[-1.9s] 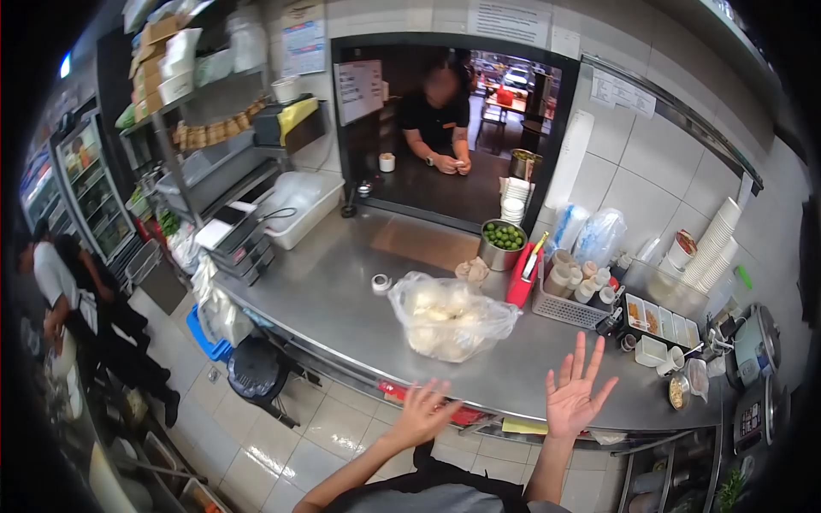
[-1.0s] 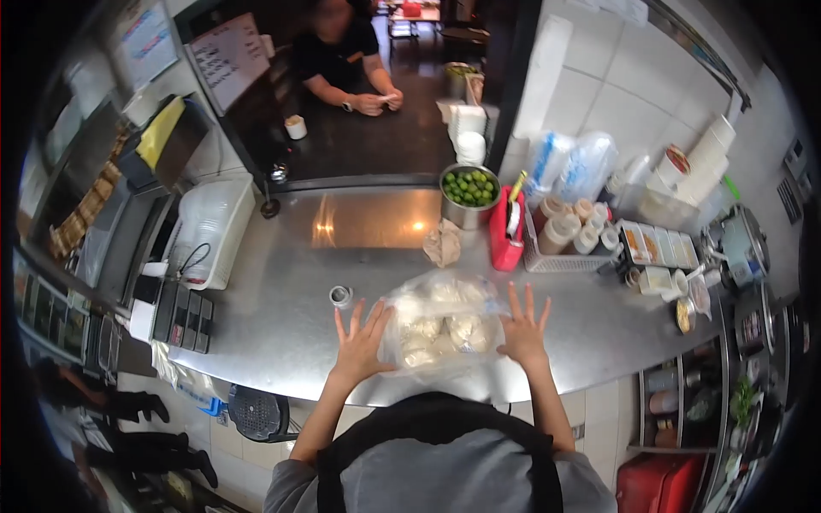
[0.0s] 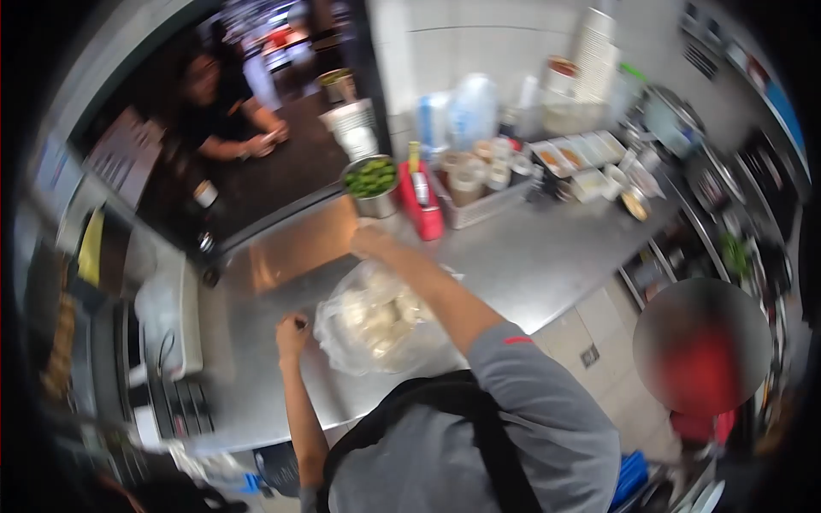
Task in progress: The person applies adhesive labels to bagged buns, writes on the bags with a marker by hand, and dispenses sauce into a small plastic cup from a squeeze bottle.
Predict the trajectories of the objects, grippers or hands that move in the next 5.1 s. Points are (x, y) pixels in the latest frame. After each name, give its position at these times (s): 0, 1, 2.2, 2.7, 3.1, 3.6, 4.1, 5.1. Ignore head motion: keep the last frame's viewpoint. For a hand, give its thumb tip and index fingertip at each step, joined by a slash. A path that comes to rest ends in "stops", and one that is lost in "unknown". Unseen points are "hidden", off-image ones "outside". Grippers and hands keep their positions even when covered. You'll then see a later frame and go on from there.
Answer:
small roll of white labels: (299, 324) (350, 331) (588, 214) (579, 218) (577, 226) (563, 210) (488, 239) (452, 300)
metal bowl of pale chopped food: (635, 205) (635, 205) (635, 205) (633, 205) (621, 189) stops
left hand: (306, 329)/(302, 321) (360, 343)/(342, 317) (592, 212)/(591, 206) (583, 215)/(581, 209) (583, 223)/(580, 216) (568, 209)/(559, 194) (490, 256)/(476, 222) (456, 314)/(446, 285)
right hand: (362, 249)/(361, 245) (360, 313)/(346, 299) (616, 176)/(613, 173) (650, 217)/(651, 218) (630, 203)/(634, 201) (599, 193)/(581, 179) (507, 236)/(490, 208) (464, 292)/(457, 281)

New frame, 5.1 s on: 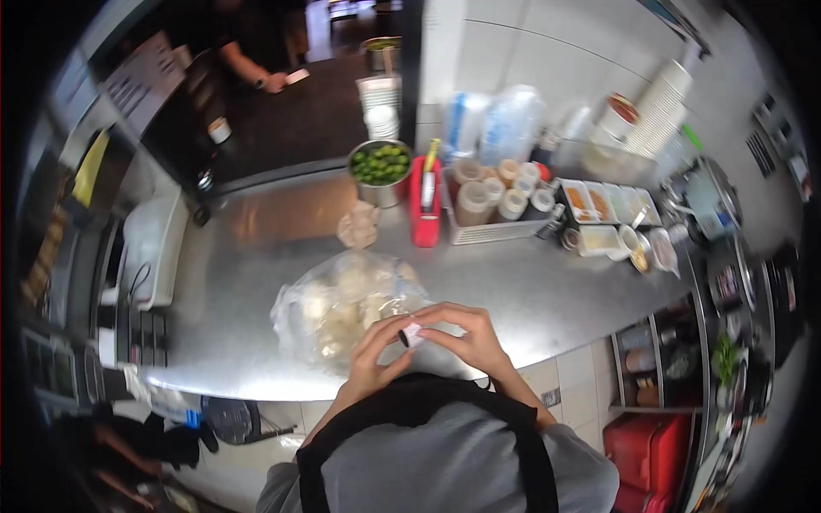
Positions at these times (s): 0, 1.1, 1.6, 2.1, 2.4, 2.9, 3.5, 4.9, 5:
small roll of white labels: (410, 335) (400, 340) (391, 342) (388, 343) (388, 338) (398, 337) (394, 330) (387, 342) (390, 340)
left hand: (411, 350)/(408, 320) (404, 355)/(408, 329) (396, 348)/(395, 325) (399, 353)/(395, 326) (396, 349)/(392, 322) (396, 348)/(398, 323) (388, 346)/(394, 319) (391, 352)/(390, 329) (391, 352)/(391, 331)
right hand: (423, 335)/(419, 321) (420, 340)/(422, 329) (414, 333)/(412, 323) (415, 340)/(414, 327) (405, 338)/(406, 323) (411, 341)/(412, 326) (414, 328)/(414, 322) stops

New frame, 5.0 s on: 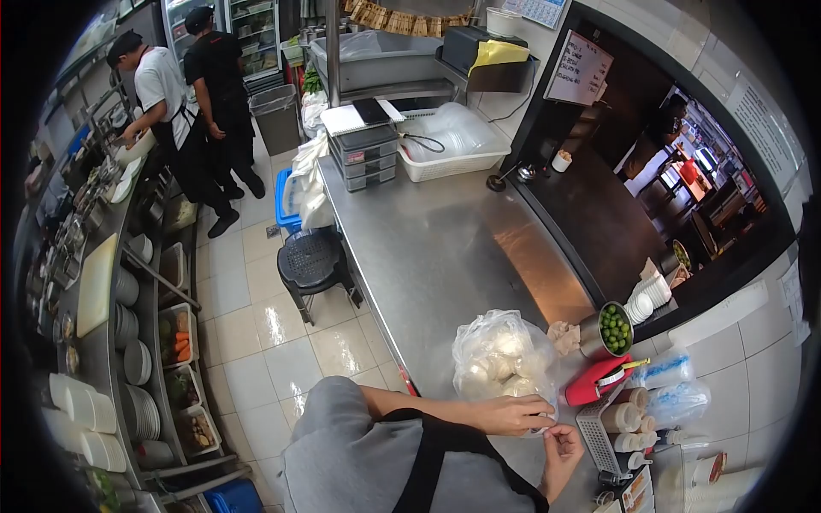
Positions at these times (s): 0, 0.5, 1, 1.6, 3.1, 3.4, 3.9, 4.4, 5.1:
small roll of white labels: (545, 427) (548, 416) (562, 405) (522, 312) stops
single white bun in a small clear bag: hidden hidden (555, 397) (531, 402) (587, 400) (580, 399) (605, 386) (610, 375) (592, 413)
left hand: (524, 429)/(552, 424) (531, 420)/(556, 411) (537, 413)/(566, 406) (512, 311)/(531, 310) (576, 369)/(581, 369) (574, 362)/(572, 367) (573, 373)/(576, 373) (577, 378)/(579, 379) (582, 401)/(586, 396)
right hand: (543, 436)/(550, 433) (552, 426)/(558, 419) (561, 430)/(570, 427) (530, 423)/(556, 410) (611, 394)/(639, 384) (626, 386)/(648, 380) (602, 400)/(632, 404) (604, 402)/(636, 411) (595, 433)/(656, 419)

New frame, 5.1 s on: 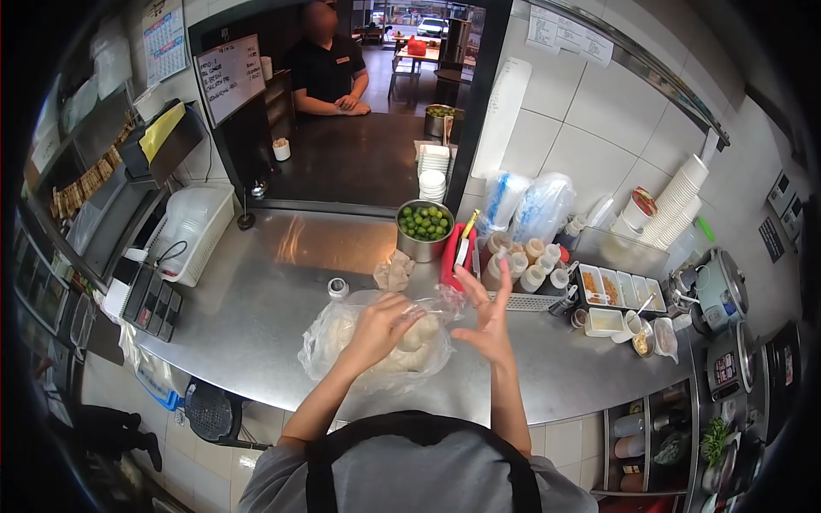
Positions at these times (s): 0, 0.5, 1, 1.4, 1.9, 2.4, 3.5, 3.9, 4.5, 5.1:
small roll of white labels: (337, 289) (337, 289) (337, 289) (337, 289) (337, 289) (337, 289) (337, 289) (341, 293) (372, 280) (385, 307)
single white bun in a small clear bag: (417, 327) (434, 344) (414, 327) (424, 334) (418, 320) (428, 328) (491, 337) stops
left hand: (417, 317)/(417, 310) (423, 359)/(426, 318) (409, 308)/(409, 305) (413, 313)/(420, 314) (396, 303)/(404, 302) (412, 312)/(415, 309) (385, 280)/(395, 273) (337, 303)/(351, 285) (375, 291)/(373, 266) (392, 320)/(387, 292)
right hand: (450, 332)/(502, 259) (438, 304)/(472, 255) (412, 276)/(428, 245) (435, 256)/(456, 241) (450, 319)/(457, 311) (439, 342)/(442, 295) (509, 300)/(521, 289) (405, 286)/(398, 280) (386, 288)/(379, 271) (398, 310)/(396, 298)

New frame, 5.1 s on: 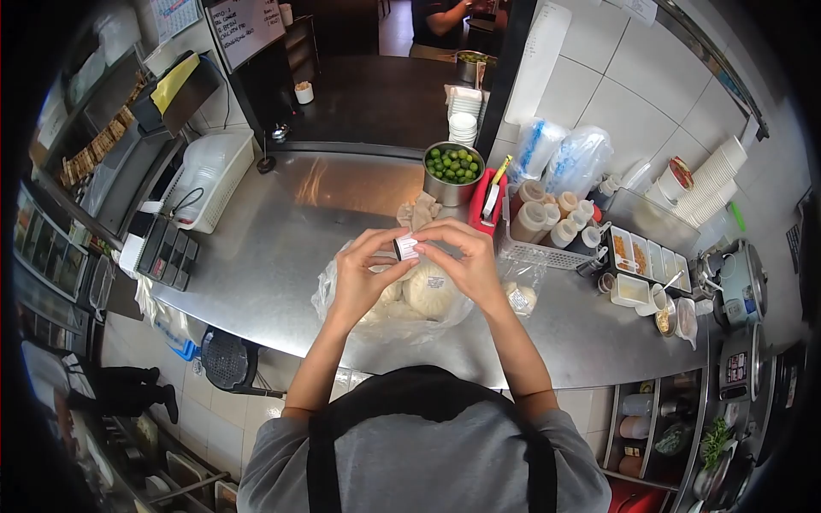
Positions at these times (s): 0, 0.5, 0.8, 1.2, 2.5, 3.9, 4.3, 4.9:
small roll of white labels: (405, 248) (403, 253) (398, 252) (395, 246) (390, 246) (398, 251) (395, 247) (382, 232)
left hand: (412, 262)/(408, 231) (410, 270)/(403, 235) (402, 267)/(398, 232) (399, 262)/(396, 228) (388, 259)/(389, 230) (394, 265)/(396, 235) (395, 258)/(393, 230) (386, 249)/(380, 217)
right hand: (420, 250)/(419, 237) (417, 250)/(417, 240) (415, 256)/(413, 243) (411, 252)/(411, 241) (415, 258)/(417, 245) (423, 255)/(426, 249) (412, 256)/(415, 243) (434, 254)/(437, 247)

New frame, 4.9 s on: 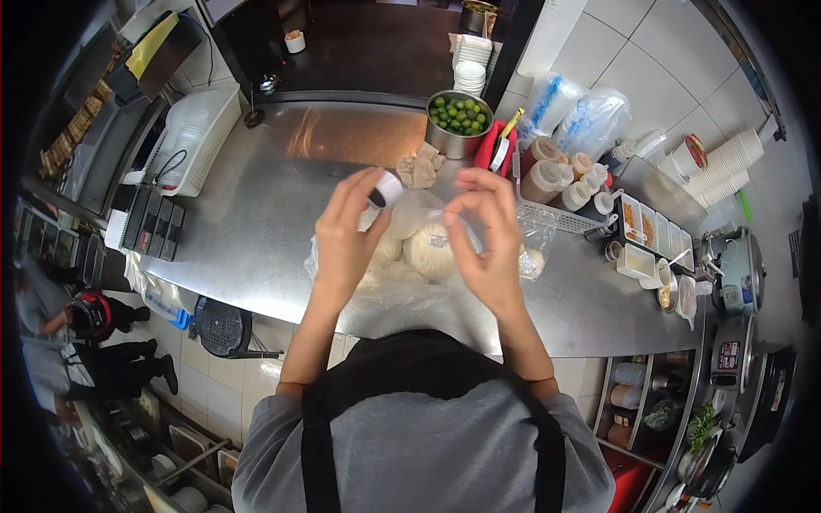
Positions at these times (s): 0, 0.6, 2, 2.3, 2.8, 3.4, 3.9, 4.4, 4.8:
small roll of white labels: (385, 190) (420, 151) (425, 220) (426, 223) (413, 209) (403, 205) (381, 187) (356, 198) (349, 199)
left hand: (389, 210)/(382, 173) (427, 163)/(420, 139) (426, 237)/(428, 205) (428, 242)/(431, 210) (421, 228)/(413, 192) (410, 220)/(403, 189) (386, 205)/(384, 177) (355, 202)/(352, 186) (344, 202)/(343, 187)
right hand: (448, 218)/(452, 210) (438, 214)/(439, 212) (442, 226)/(444, 217) (444, 231)/(449, 223) (435, 214)/(438, 211) (422, 213)/(423, 198) (423, 216)/(426, 210) (384, 238)/(386, 235) (392, 234)/(395, 228)

